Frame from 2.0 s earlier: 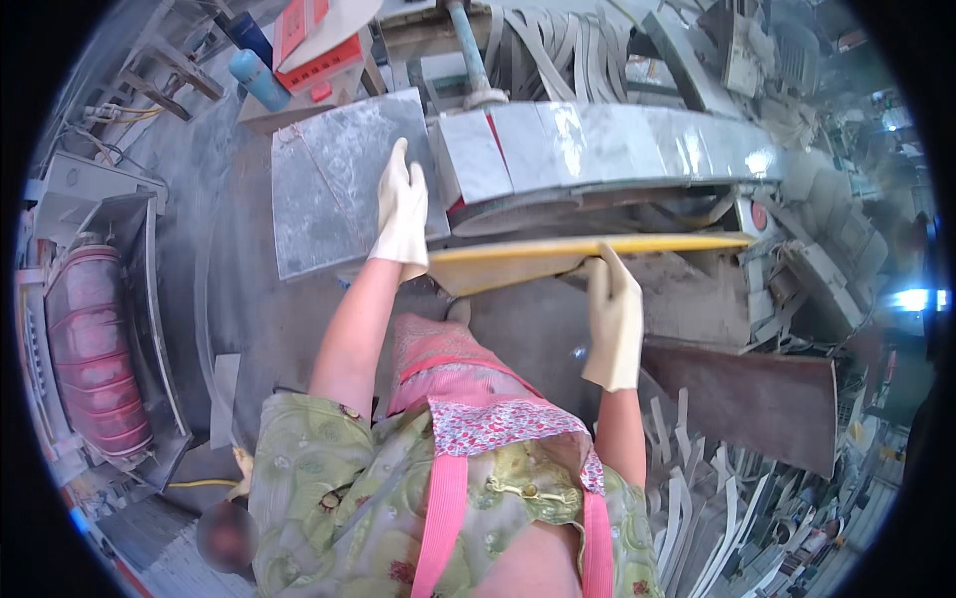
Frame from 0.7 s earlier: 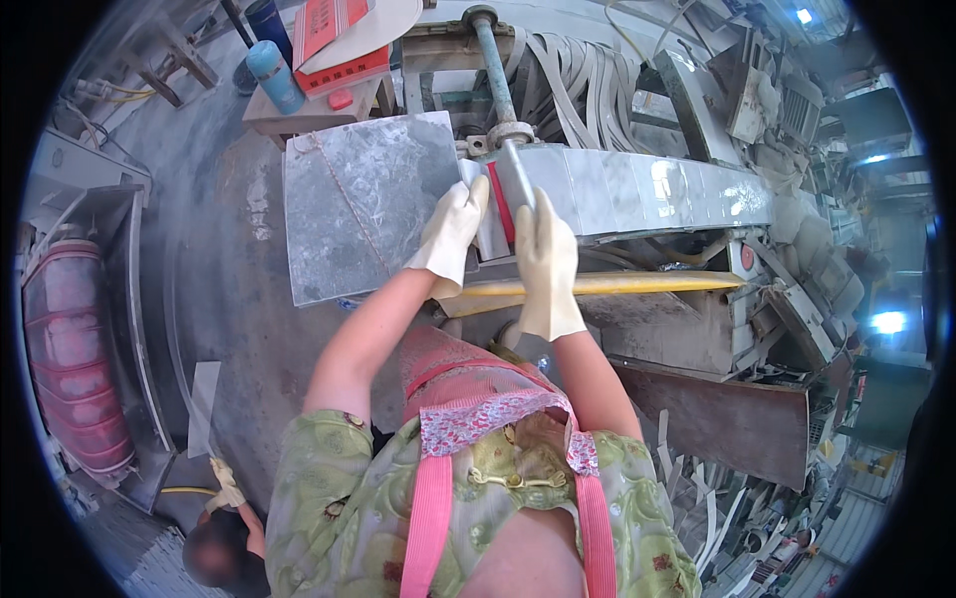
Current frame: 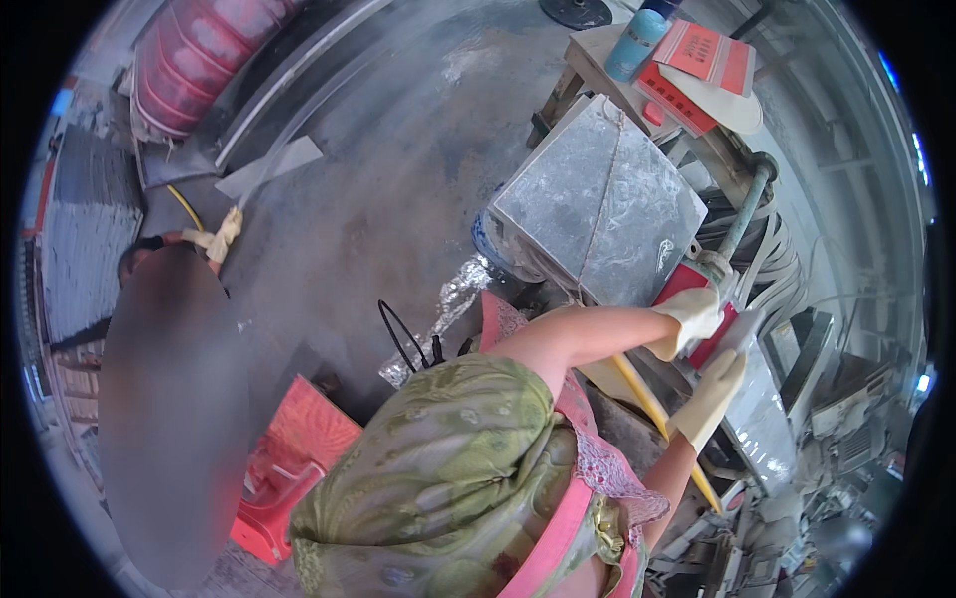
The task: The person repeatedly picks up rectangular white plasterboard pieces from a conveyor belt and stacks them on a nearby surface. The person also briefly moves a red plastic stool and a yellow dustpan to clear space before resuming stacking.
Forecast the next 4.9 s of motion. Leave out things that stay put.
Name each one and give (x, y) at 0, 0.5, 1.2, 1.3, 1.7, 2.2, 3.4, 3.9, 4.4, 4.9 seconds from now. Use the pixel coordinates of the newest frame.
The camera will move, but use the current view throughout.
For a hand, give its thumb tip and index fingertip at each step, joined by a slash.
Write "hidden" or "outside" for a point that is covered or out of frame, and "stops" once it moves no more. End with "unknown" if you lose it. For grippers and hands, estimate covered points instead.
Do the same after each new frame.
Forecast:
stack of white rectangular tiles: (714, 306) (713, 322) (728, 329) (725, 331) (736, 344) (732, 344) (754, 380) (738, 378) stops
left hand: (716, 321)/(699, 312) (721, 334)/(713, 290) (732, 356)/(733, 291) (735, 353)/(730, 285) (748, 357)/(744, 305) (742, 369)/(741, 302) (763, 397)/(782, 379) (770, 391)/(759, 378) (762, 396)/(774, 383) (762, 394)/(770, 384)
right hand: (727, 348)/(731, 344) (714, 361)/(740, 360) (728, 371)/(751, 377) (717, 375)/(746, 383) (759, 391)/(756, 383) (728, 386)/(750, 394) (764, 402)/(756, 396) (743, 406)/(761, 414) (762, 393)/(762, 384) (763, 419)/(766, 417)

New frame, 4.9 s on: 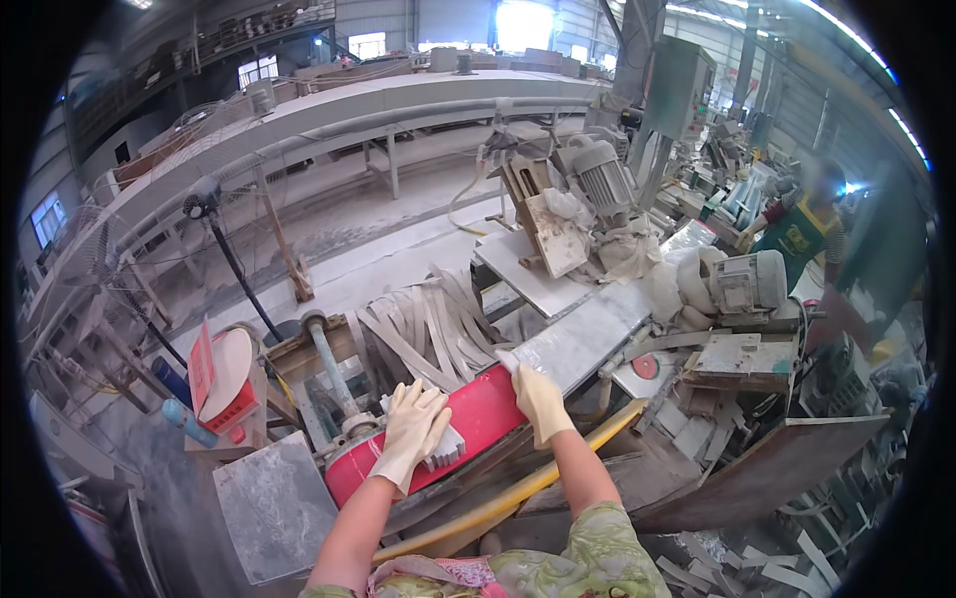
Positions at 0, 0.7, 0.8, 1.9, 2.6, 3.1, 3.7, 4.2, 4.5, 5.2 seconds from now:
stack of white rectangular tiles: (436, 440) (418, 425) (422, 428) (406, 444) (399, 445) (386, 443) (539, 588) outside outside outside
left hand: (447, 414)/(444, 399) (394, 369)/(414, 377) (405, 374)/(425, 383) (391, 458)/(389, 433) (395, 484)/(377, 426) (382, 480)/(380, 427) outside/(529, 570) outside outside outside
right hand: (512, 378)/(516, 369) (427, 467)/(466, 426) (421, 480)/(474, 430) (424, 475)/(445, 407) (419, 475)/(431, 411) (400, 472)/(422, 411) (563, 592)/(558, 580) outside unknown

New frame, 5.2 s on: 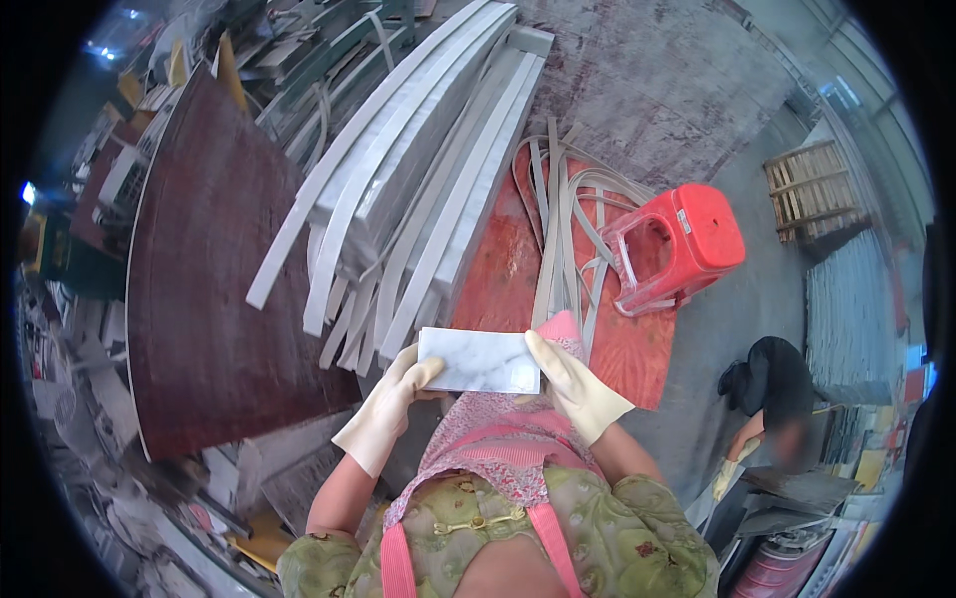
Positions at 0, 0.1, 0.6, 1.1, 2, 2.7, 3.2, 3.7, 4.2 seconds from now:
stack of white rectangular tiles: (480, 360) (478, 331) (531, 117) (542, 43) (535, 36) (520, 44) (523, 45) (529, 52) (527, 43)
left hand: (434, 360)/(438, 346) (433, 327)/(438, 321) (502, 108)/(496, 125) (525, 23)/(525, 37) (517, 24)/(518, 40) (506, 58)/(503, 72) (492, 57)/(496, 63) stops
right hand: (535, 334)/(504, 357) (534, 303)/(504, 328) (567, 107)/(542, 130) (564, 48)/(545, 64) (546, 36)/(554, 28) (520, 57)/(526, 39) (511, 54)/(519, 37) (513, 62)/(517, 41) (554, 51)/(554, 50)

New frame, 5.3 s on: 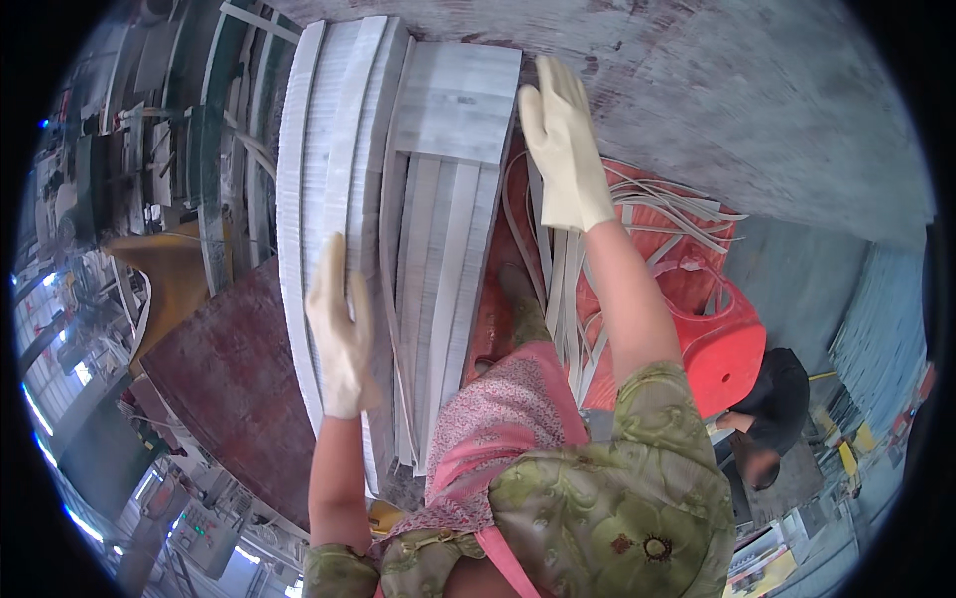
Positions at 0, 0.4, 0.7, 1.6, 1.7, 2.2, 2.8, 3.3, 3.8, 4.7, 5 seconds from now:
left hand: (353, 276)/(340, 245) (342, 254)/(324, 217) (342, 254)/(322, 216) (337, 255)/(319, 219) (336, 256)/(319, 221) (339, 257)/(321, 219) (343, 258)/(325, 220) (344, 258)/(324, 220) (343, 259)/(323, 222) (352, 256)/(330, 217) (342, 257)/(322, 218)
right hand: (525, 97)/(533, 69) (430, 115)/(432, 83) (440, 125)/(440, 90) (450, 139)/(454, 109) (527, 140)/(513, 121) (508, 137)/(509, 130) (583, 111)/(567, 121) (520, 66)/(517, 69) (562, 99)/(543, 95) (555, 76)/(531, 86) (521, 44)/(525, 61)

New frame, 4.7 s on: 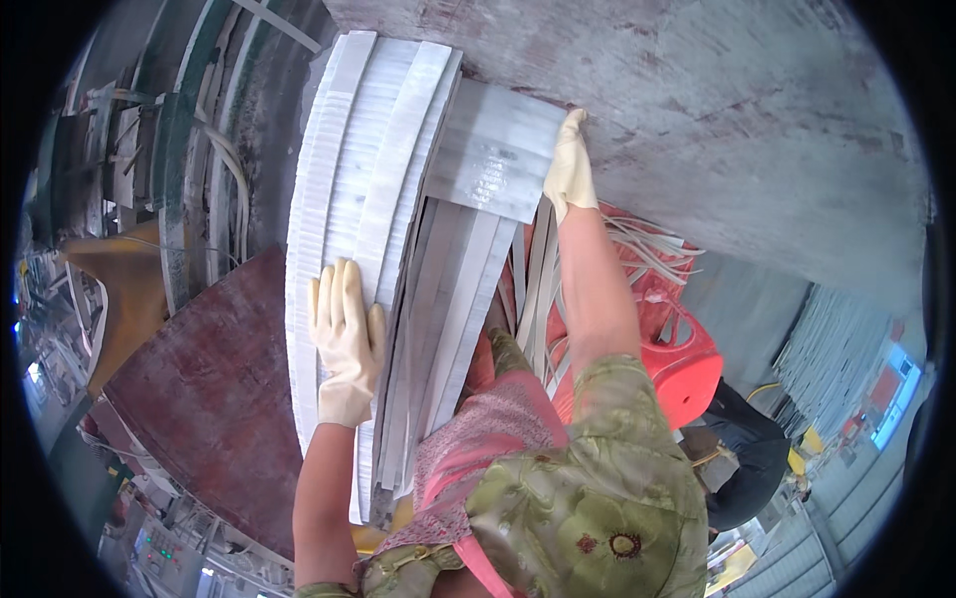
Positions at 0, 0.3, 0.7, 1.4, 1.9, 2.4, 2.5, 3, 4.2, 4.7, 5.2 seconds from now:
left hand: (367, 301)/(348, 258) (358, 302)/(340, 259) (367, 300)/(350, 259) (403, 423)/(386, 404) (428, 512)/(435, 511) (451, 526)/(457, 518) (463, 524)/(469, 516) (517, 507)/(523, 497) (524, 541)/(531, 535) (532, 530)/(538, 522) (497, 529)/(502, 519)
right hand: (576, 128)/(545, 129) (560, 96)/(549, 107) (543, 112)/(558, 119) (582, 366)/(587, 364) (465, 423)/(470, 415) (443, 411)/(428, 387) (436, 416)/(416, 392) (400, 450)/(382, 429) (408, 454)/(388, 440) (390, 445)/(368, 428) (382, 498)/(377, 483)

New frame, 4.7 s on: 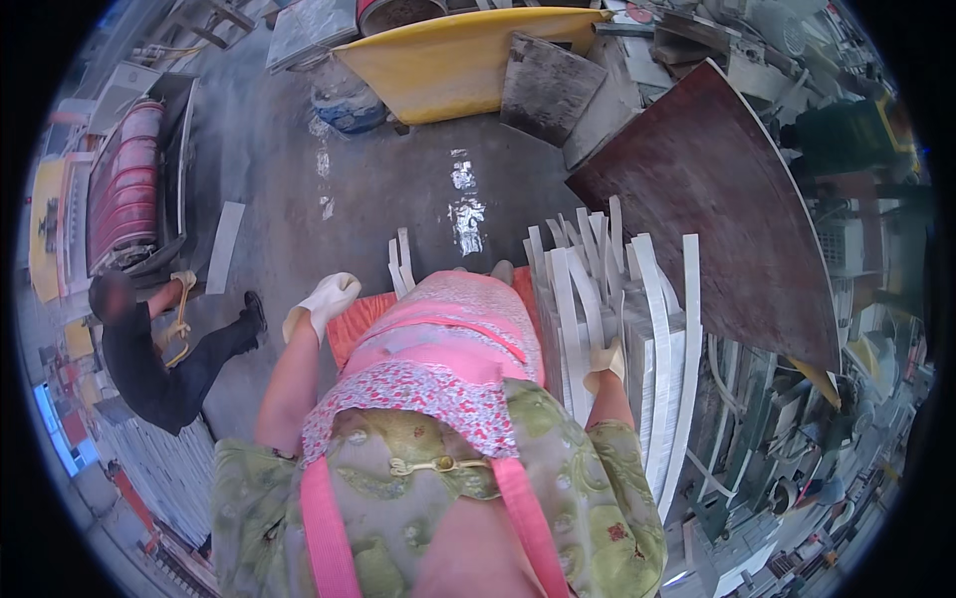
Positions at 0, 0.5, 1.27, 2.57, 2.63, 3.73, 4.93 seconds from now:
left hand: (354, 287)/(352, 292) (391, 238)/(389, 244) (347, 159)/(350, 164) outside outside outside outside
right hand: (597, 342)/(616, 336) (607, 309)/(611, 314) (494, 70)/(500, 76) outside outside outside outside

